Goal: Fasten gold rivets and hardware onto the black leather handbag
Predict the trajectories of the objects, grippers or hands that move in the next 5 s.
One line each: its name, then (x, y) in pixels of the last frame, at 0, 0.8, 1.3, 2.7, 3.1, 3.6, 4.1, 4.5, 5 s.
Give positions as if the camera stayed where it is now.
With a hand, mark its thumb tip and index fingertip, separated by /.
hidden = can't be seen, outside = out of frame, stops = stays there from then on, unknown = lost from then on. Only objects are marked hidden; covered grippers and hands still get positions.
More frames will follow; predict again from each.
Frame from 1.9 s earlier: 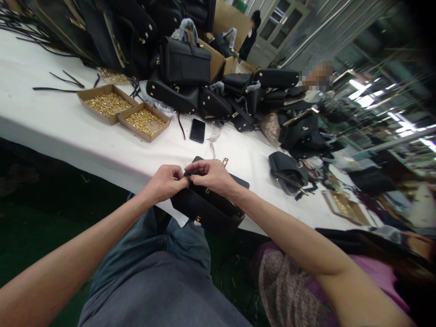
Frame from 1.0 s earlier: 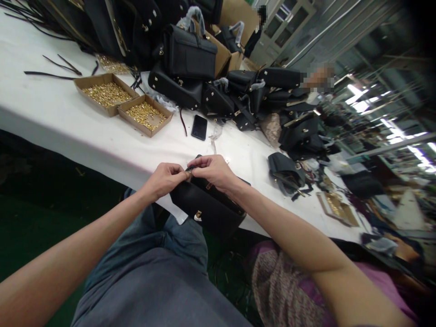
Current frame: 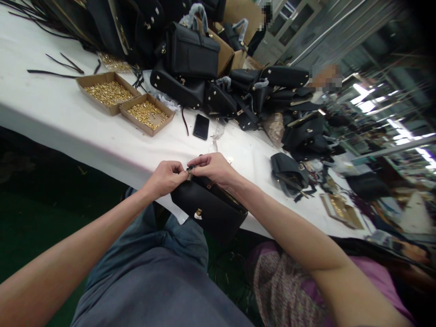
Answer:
black leather handbag with gold clasp: (209, 200) (207, 201) (224, 190) (227, 176) (229, 173) (231, 174) (230, 173) stops
left hand: (188, 173)/(183, 179) (184, 177)/(183, 183) (202, 172)/(202, 177) (201, 174)/(206, 177) (203, 166)/(198, 172) (202, 167)/(199, 171) (204, 160)/(201, 160) stops
right hand: (192, 173)/(188, 166) (191, 175)/(185, 169) (211, 171)/(202, 158) (212, 171)/(205, 169) (211, 166)/(205, 163) (215, 168)/(205, 165) (213, 162)/(205, 158) (211, 160)/(205, 157) (210, 160)/(204, 157)

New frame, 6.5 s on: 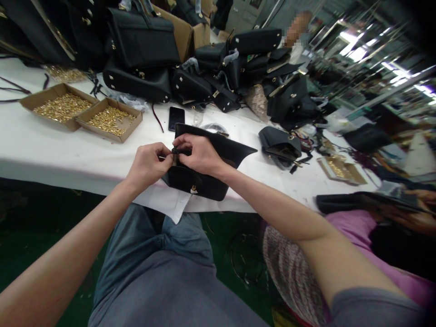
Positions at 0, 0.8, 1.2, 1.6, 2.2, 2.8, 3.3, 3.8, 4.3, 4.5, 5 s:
left hand: (172, 157)/(173, 159) (169, 159)/(171, 161) (171, 159)/(171, 161) (172, 158)/(171, 158) (183, 166)/(175, 154) (177, 172)/(176, 154) (175, 163)/(166, 144) (176, 164)/(178, 165) (178, 161)/(177, 168) (177, 159)/(178, 164) (174, 159)/(179, 164)
right hand: (181, 156)/(172, 146) (179, 158)/(167, 155) (179, 159)/(167, 155) (180, 158)/(167, 153) (181, 152)/(171, 148) (183, 153)/(175, 145) (182, 154)/(172, 147) (183, 159)/(173, 152) (182, 161)/(175, 151) stops

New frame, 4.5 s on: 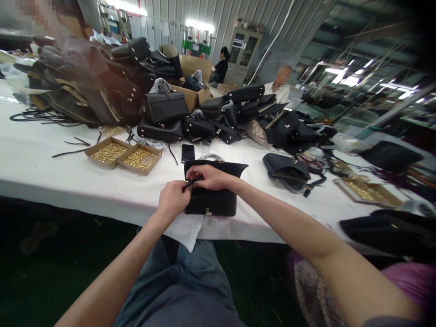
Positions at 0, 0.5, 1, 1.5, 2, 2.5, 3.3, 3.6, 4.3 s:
left hand: (190, 187)/(191, 192) (188, 187)/(192, 191) (186, 188)/(187, 197) (186, 189)/(187, 199) (185, 191)/(185, 200) (185, 191)/(185, 200) (186, 192)/(185, 199) (187, 191)/(189, 195) (188, 190)/(191, 194)
right hand: (193, 188)/(188, 181) (192, 189)/(189, 182) (193, 183)/(191, 184) (193, 187)/(191, 187) stops

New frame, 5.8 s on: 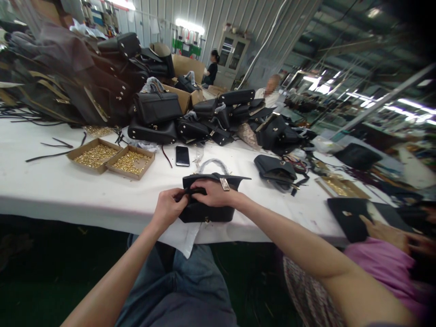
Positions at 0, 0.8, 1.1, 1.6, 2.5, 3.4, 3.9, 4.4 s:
black leather handbag with gold clasp: (208, 200) (213, 203) (212, 203) (204, 202) (198, 178) (207, 201) stops
small gold rivet: hidden hidden hidden hidden hidden (94, 132) (201, 188) (186, 198)
left hand: (188, 195)/(190, 198) (188, 199)/(185, 205) (188, 199)/(186, 204) (187, 197)/(183, 203) (194, 188)/(180, 194) (190, 194)/(187, 200) stops
right hand: (195, 194)/(188, 191) (194, 194)/(192, 196) (193, 193)/(191, 194) (183, 188)/(175, 185) (103, 159)/(107, 152) (99, 134)/(100, 134) (206, 188)/(201, 188) (194, 201)/(188, 203)

